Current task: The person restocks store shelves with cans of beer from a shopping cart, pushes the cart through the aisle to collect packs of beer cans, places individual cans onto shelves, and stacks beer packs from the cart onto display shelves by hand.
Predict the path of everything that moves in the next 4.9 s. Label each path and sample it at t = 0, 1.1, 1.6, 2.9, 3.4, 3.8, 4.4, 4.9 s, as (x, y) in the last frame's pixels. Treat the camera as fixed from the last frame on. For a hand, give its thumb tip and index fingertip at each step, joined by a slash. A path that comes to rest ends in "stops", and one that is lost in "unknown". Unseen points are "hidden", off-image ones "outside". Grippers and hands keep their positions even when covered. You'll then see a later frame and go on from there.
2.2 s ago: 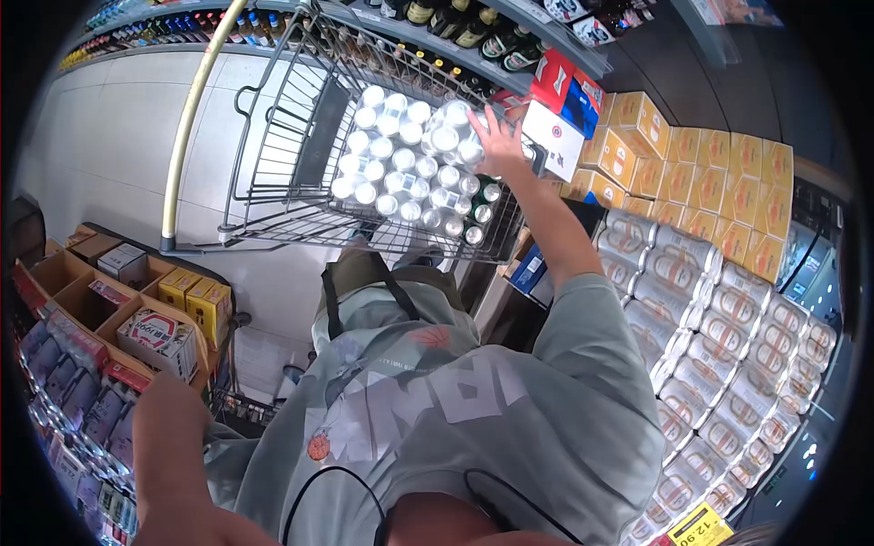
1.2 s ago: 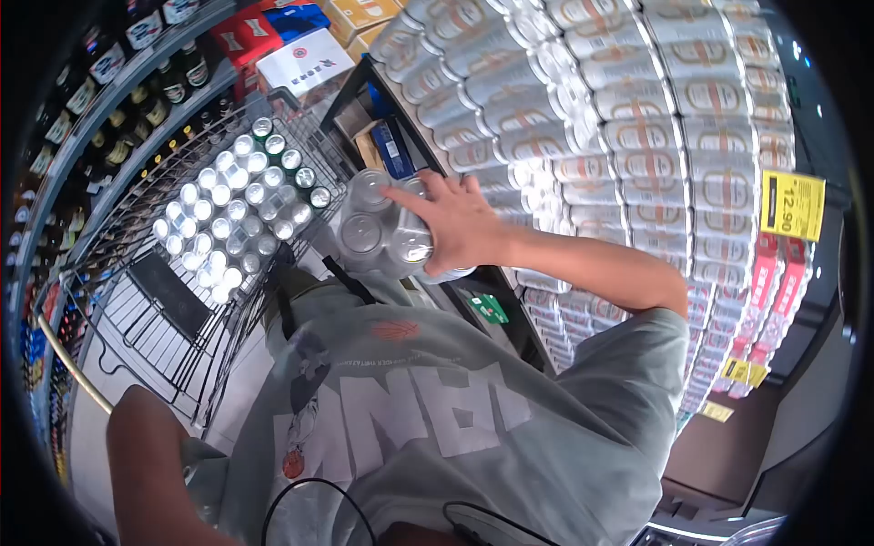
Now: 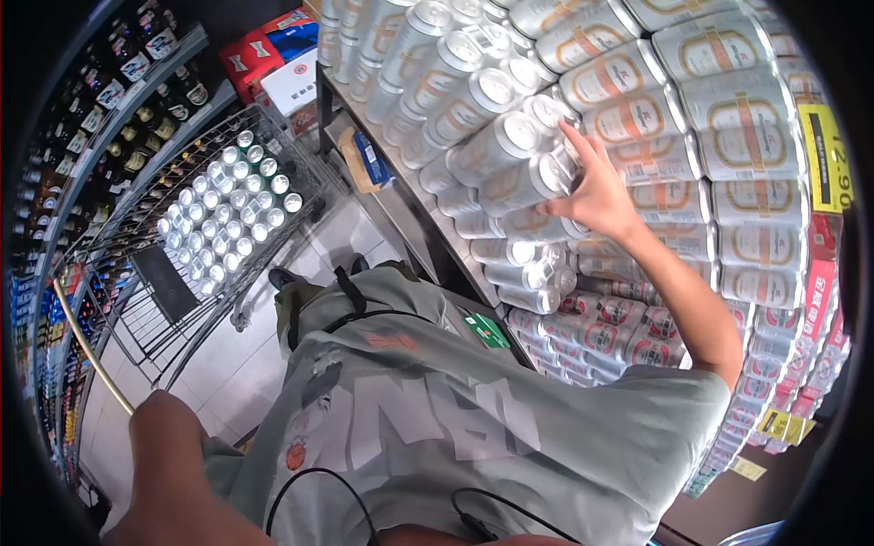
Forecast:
shrink-wrapped pack of silver beer cans: (516, 156) (429, 68) (429, 68) hidden hidden hidden hidden hidden
wire shopping cart: (198, 246) (198, 246) (198, 246) (202, 244) (176, 264) (154, 294) (134, 339) (118, 377)
right hand: (551, 209)/(564, 123) (417, 198)/(361, 108) unknown

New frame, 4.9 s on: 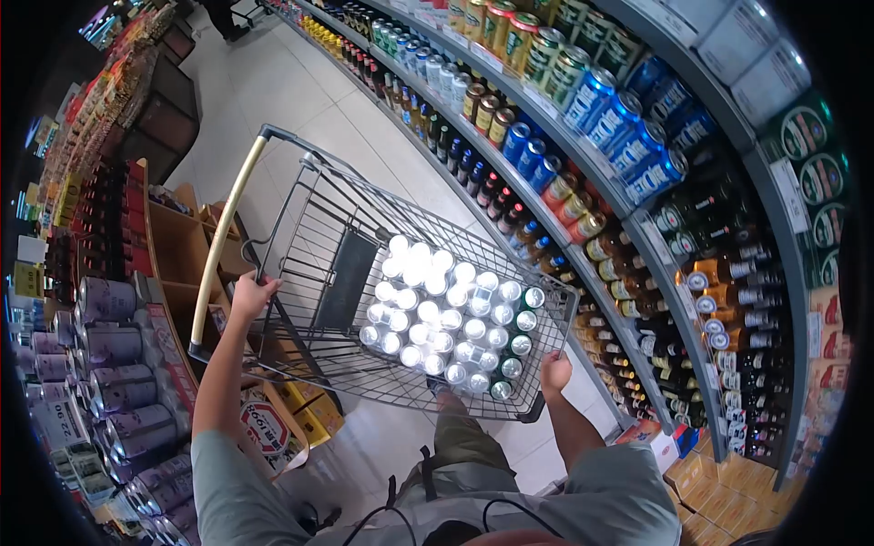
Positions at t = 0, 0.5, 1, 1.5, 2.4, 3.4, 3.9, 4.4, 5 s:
wire shopping cart: (396, 300) (331, 234) (289, 192) (270, 159) (266, 103) stops
green beer can: (500, 389) (500, 389) (500, 389) (500, 389) (359, 83) outside outside outside outside
left hand: (280, 282)/(269, 289) (224, 246)/(214, 255) (197, 223)/(191, 232) (191, 186)/(187, 194) (197, 142)/(195, 143) (151, 17)/(158, 13) unknown
right hand: (552, 352)/(553, 357) (496, 245)/(501, 251) (432, 152)/(438, 155) (389, 94)/(393, 93) (351, 74)/(358, 57) outside unknown

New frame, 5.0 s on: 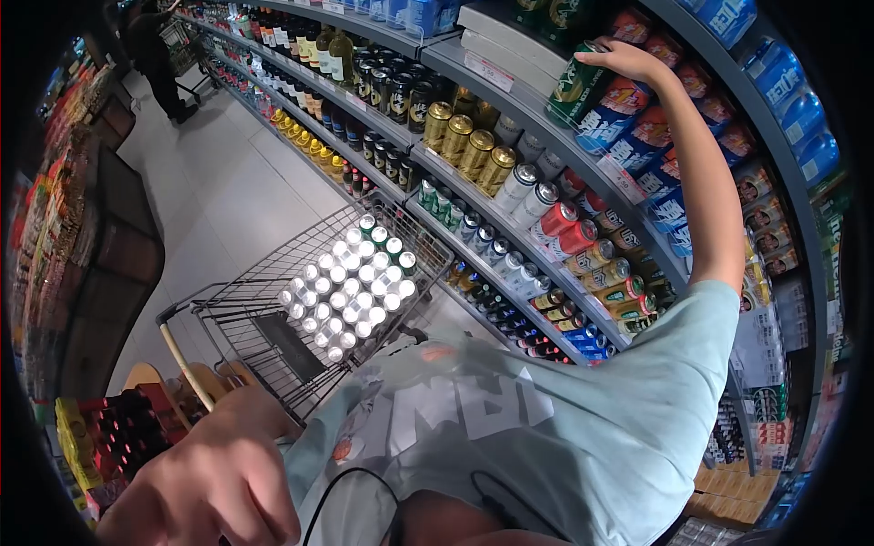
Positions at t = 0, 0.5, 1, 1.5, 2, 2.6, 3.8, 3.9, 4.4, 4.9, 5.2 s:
green beer can: (406, 261) (406, 261) (406, 261) (406, 261) (410, 253) (437, 140) (559, 51) (559, 54) (567, 66) (556, 66) (562, 86)
right hand: (578, 59)/(594, 44) (530, 77)/(537, 54) (415, 267)/(415, 247) (409, 269)/(406, 248) (408, 259)/(413, 237) (441, 110)/(443, 90) (547, 18)/(555, 6) (546, 24)/(556, 11) (559, 35)/(570, 23) (537, 26)/outside (514, 95)/(515, 53)

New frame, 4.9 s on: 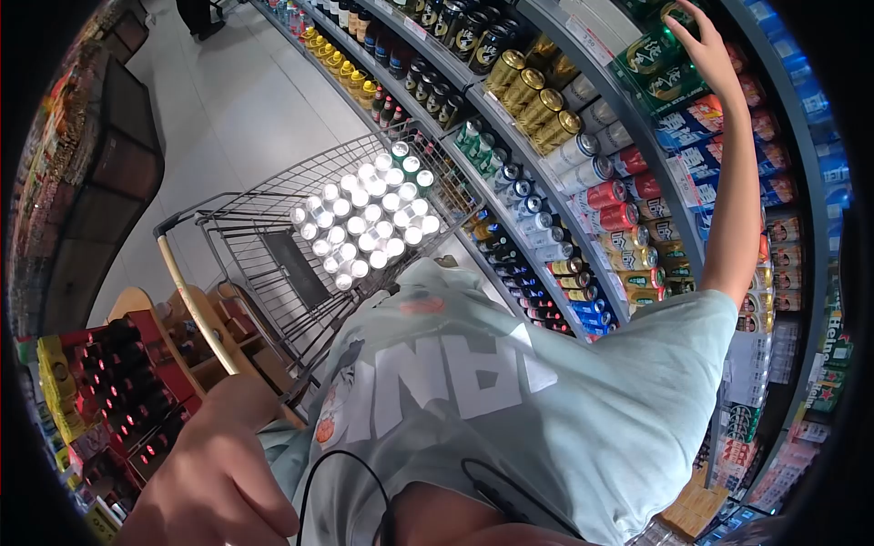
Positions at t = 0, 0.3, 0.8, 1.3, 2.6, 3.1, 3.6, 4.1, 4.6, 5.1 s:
wire shopping cart: (328, 239) (328, 239) (327, 243) (323, 251) (322, 237) (329, 220) stops
green beer can: (650, 53) (649, 72) stops
green beer can: (423, 179) (423, 179) (423, 179) (425, 181) (543, 208) (562, 358) (608, 352) (714, 147) (665, 28) (653, 44)
right hand: (670, 21)/outside (642, 74)/(653, 38) (478, 174)/(475, 156) (429, 193)/(430, 174) (551, 225)/(564, 171) (556, 376)/(580, 320) (593, 367)/(619, 325) (712, 148)/(718, 104) (677, 19)/(674, 7) (658, 31)/(666, 30)

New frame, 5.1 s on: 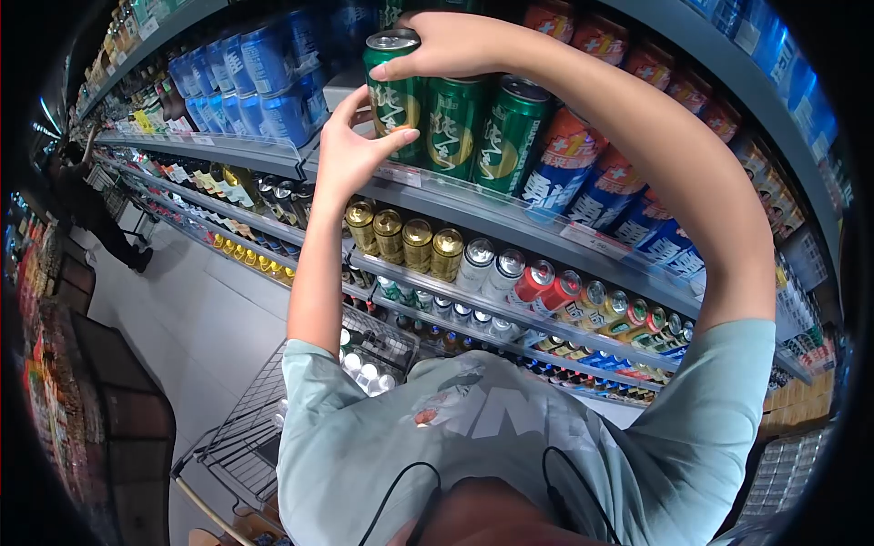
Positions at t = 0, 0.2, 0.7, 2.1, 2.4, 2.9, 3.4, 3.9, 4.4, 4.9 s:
green beer can: (509, 134) (509, 134) (509, 134) (509, 134) (509, 134) (509, 138) (510, 164) stops
green beer can: (396, 97) (396, 100) (399, 108) (396, 104) (398, 106) (400, 105) (404, 143) (405, 129) (406, 114) (406, 114)
left hand: (413, 135)/(381, 93) (414, 140)/(383, 99) (419, 148)/(384, 107) (423, 144)/(402, 115) (424, 144)/(401, 113) (425, 145)/(399, 115) (404, 145)/(376, 105) (331, 312)/(331, 303) (350, 341)/(349, 324) (347, 329)/(346, 327)
right hand: (378, 79)/(410, 49) (385, 91)/(404, 62) (469, 68)/(477, 45) (469, 96)/(474, 65) (461, 96)/(482, 75) (502, 120)/(524, 89) (499, 134)/(516, 76) (599, 250)/(587, 235) (569, 365)/(571, 364) (587, 424)/(581, 422)

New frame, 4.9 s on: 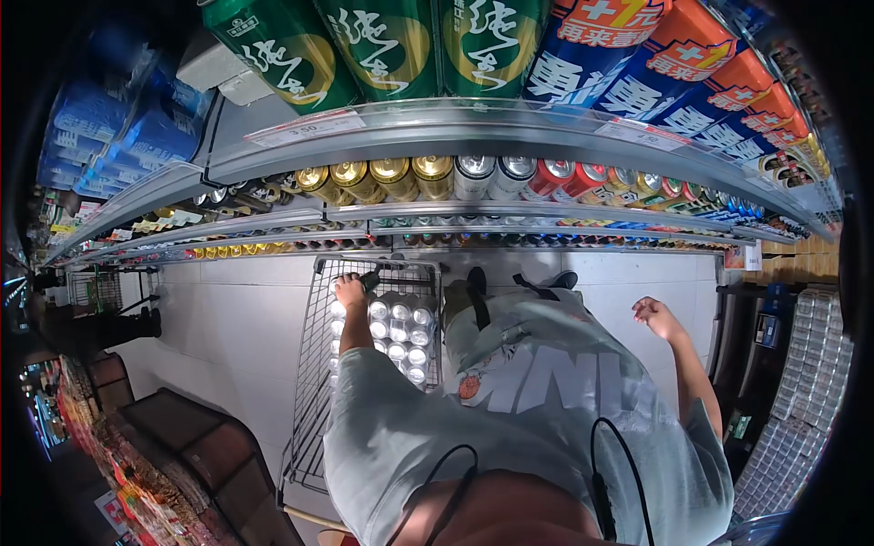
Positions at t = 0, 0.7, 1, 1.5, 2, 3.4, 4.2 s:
green beer can: (365, 283) (372, 280) (370, 288) (269, 302) (75, 133) (211, 67) (252, 96)
left hand: (357, 283)/(355, 280) (369, 290)/(362, 276) (362, 306)/(354, 278) (254, 332)/(234, 276) unknown
right hand: (640, 313)/(634, 311) (633, 339)/(625, 333) (625, 323)/(618, 322) (600, 266)/(594, 269) (603, 275)/(597, 276) (604, 291)/(599, 291) (607, 295)/(598, 292)

